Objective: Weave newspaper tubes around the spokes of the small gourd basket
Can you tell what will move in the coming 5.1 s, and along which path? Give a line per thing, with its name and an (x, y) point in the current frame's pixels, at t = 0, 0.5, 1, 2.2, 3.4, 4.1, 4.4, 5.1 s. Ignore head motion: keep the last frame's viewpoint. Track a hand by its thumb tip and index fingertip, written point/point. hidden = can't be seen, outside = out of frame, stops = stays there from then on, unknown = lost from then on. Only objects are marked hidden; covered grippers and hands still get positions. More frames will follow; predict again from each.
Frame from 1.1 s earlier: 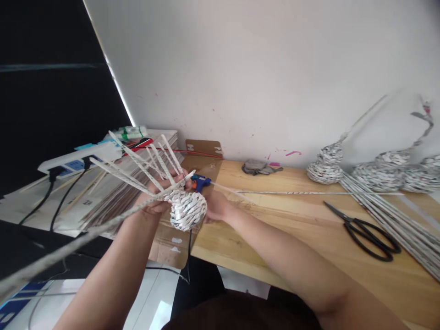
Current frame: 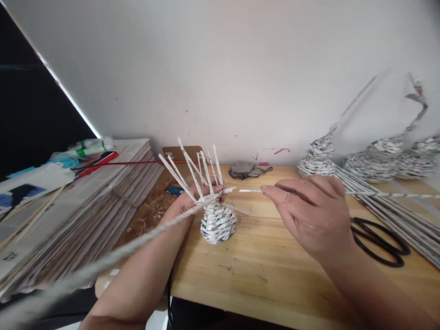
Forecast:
woven newspaper gourd basket with spokes: (217, 220) (222, 222) (220, 222) (225, 226) (231, 225) (233, 227) (235, 225) (240, 228)
long rolled newspaper tube: (347, 193) (351, 195) (352, 195) (343, 191) (331, 200) (329, 204) (328, 204) (329, 210)
left hand: (223, 188)/(221, 191) (228, 190)/(228, 195) (225, 192)/(225, 199) (235, 193)/(231, 201) (238, 195)/(233, 200) (242, 198)/(239, 202) (243, 198)/(241, 200) (250, 207)/(245, 204)
right hand: (276, 192)/(266, 190) (274, 194)/(260, 193) (275, 192)/(263, 194) (269, 197)/(263, 202) (263, 199)/(263, 204) (260, 203)/(259, 207) (260, 202)/(256, 201) (255, 207)/(254, 212)

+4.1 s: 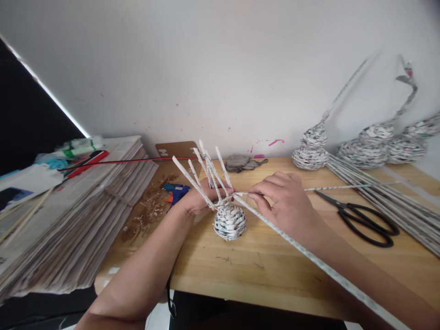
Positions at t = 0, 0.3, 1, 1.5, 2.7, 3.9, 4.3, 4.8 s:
woven newspaper gourd basket with spokes: (229, 219) (230, 218) (236, 220) (235, 216) (239, 216) (239, 208) (239, 209) (236, 201)
long rolled newspaper tube: (320, 189) (319, 189) (321, 195) (319, 195) (324, 198) (310, 176) (307, 175) (304, 171)
left hand: (237, 190)/(234, 195) (237, 190)/(236, 192) (245, 198)/(240, 196) (242, 197)/(238, 195) (240, 196)/(239, 195) (239, 191)/(240, 184) (241, 190)/(242, 184) (232, 182)/(230, 179)
right hand: (254, 194)/(253, 199) (254, 193)/(251, 193) (250, 198)/(249, 203) (255, 197)/(253, 201) (250, 195)/(257, 201) (243, 192)/(244, 192) (242, 189)/(246, 192) (245, 191)/(240, 180)

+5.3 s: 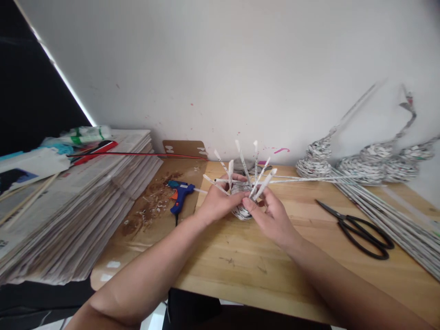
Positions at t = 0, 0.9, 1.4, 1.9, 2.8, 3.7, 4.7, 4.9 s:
woven newspaper gourd basket with spokes: (242, 202) (238, 207) (238, 208) (238, 209) (243, 213) (240, 213) (251, 217) (251, 218)
long rolled newspaper tube: (313, 181) (312, 182) (310, 182) (314, 182) (323, 205) (326, 210) (341, 213) (335, 204)
left hand: (249, 194)/(246, 181) (240, 190)/(237, 187) (238, 192)/(242, 185) (240, 191)/(241, 189) (247, 195)/(238, 196) (243, 194)/(246, 193) (252, 199)/(253, 200) (251, 200)/(256, 200)
right hand: (245, 200)/(246, 191) (243, 205)/(240, 196) (244, 202)/(242, 207) (264, 188)/(249, 200) (252, 193)/(255, 197) (248, 197)/(251, 197) (256, 190)/(257, 198) (255, 190)/(258, 198)

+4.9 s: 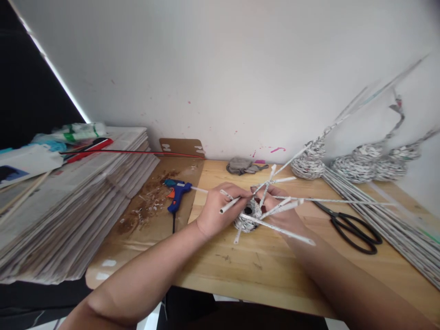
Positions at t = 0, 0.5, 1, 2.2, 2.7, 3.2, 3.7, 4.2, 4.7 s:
long rolled newspaper tube: (327, 201) (320, 196) hidden (323, 186) (328, 198) (327, 203) (316, 187) (318, 185) (313, 174)
left hand: (247, 198)/(252, 198) (250, 200)/(254, 199) (250, 205)/(259, 203) (247, 199)/(245, 185) (245, 197)/(244, 189) (244, 197)/(247, 188) (247, 196)/(243, 187) (244, 196)/(240, 196) (242, 191)/(240, 192)

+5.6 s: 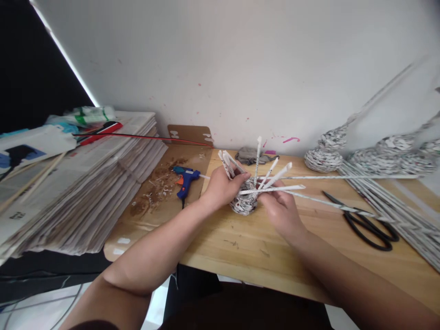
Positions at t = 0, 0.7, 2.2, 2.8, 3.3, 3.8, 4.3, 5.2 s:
woven newspaper gourd basket with spokes: (244, 198) (243, 205) (252, 194) (250, 197) (252, 194) stops
long rolled newspaper tube: (337, 178) (320, 175) (342, 198) (341, 199) (345, 199) (344, 195) (344, 191) (345, 221)
left hand: (248, 175)/(246, 179) (255, 172)/(253, 180) (271, 200)/(259, 179) (267, 194)/(259, 181) (271, 202)/(263, 175) (254, 200)/(261, 173) (254, 182)/(251, 181) (257, 185)/(255, 180)
right hand: (256, 190)/(254, 186) (253, 182)/(257, 184) (266, 178)/(269, 183) (265, 179)/(268, 187) (269, 176)/(272, 184) (271, 176)/(272, 181) (266, 177)/(270, 183) (263, 181)/(265, 184)

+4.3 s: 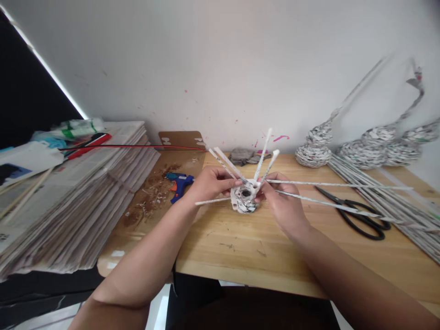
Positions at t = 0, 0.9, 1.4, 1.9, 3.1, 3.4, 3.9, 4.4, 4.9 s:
long rolled newspaper tube: (330, 185) (334, 215) (336, 189) (331, 111) (316, 148) (326, 143) (336, 143) (346, 142) (344, 142)
right hand: (256, 177)/(261, 182) (253, 181)/(257, 183) (260, 176)/(264, 185) (292, 156)/(277, 168) (247, 186)/(247, 187) (249, 185)/(248, 185) (252, 183)/(257, 188) (251, 184)/(258, 188) (253, 183)/(253, 183)

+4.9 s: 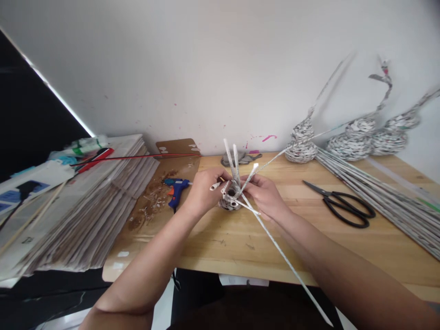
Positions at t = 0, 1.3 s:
woven newspaper gourd basket with spokes: (231, 195) (240, 199)
left hand: (229, 183)/(232, 183) (243, 183)/(239, 173)

